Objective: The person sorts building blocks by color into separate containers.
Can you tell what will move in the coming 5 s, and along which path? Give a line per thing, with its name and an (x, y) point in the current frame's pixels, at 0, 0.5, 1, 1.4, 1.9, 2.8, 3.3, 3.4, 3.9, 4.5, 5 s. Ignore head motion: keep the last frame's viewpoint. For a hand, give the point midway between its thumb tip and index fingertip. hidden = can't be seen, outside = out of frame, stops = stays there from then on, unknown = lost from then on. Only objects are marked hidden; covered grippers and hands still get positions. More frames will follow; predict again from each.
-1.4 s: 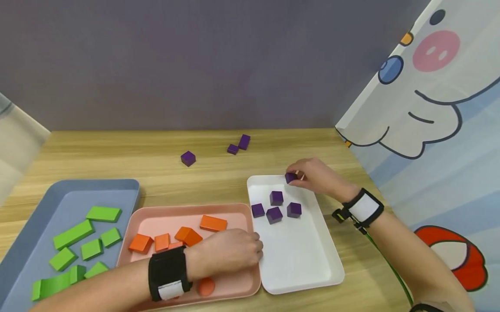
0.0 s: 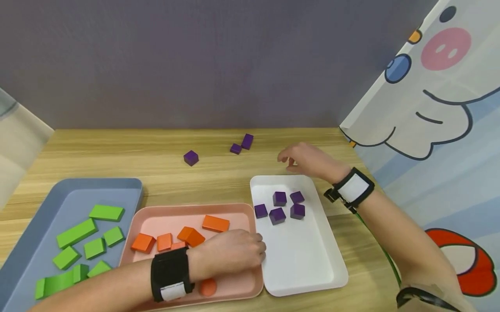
long purple rectangular block: (248, 141) (248, 141) (247, 143) (250, 146) (261, 147) (288, 238) (287, 251) stops
right hand: (285, 167) (258, 148) (251, 144) (251, 150) (261, 151) (293, 242) (290, 254) (290, 254) (269, 210) (240, 156) (236, 153)

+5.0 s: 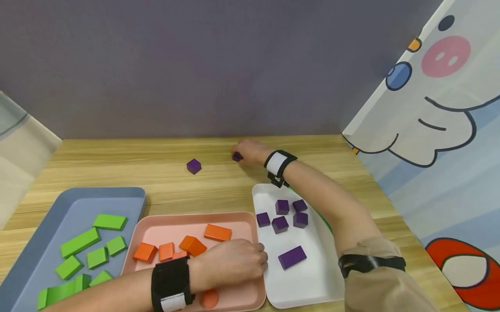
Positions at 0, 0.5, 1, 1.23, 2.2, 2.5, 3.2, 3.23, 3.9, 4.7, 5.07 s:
small flat purple block: (237, 156) (243, 155) (260, 163) (270, 185) (304, 240) stops
purple cube: (194, 166) (194, 166) (194, 166) (194, 166) (194, 166) (194, 166) (194, 166) (194, 166) (193, 166) (203, 175) (223, 188)
right hand: (238, 159) (245, 158) (258, 169) (268, 189) (305, 246) (305, 246) (267, 201) (262, 196) (193, 169) (203, 179) (220, 191)

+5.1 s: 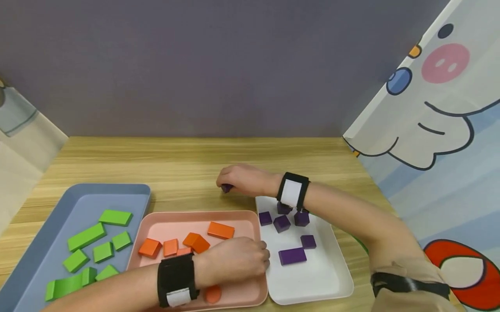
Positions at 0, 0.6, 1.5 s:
purple cube: (227, 187) (271, 195) (270, 202)
right hand: (224, 190) (266, 200) (268, 207)

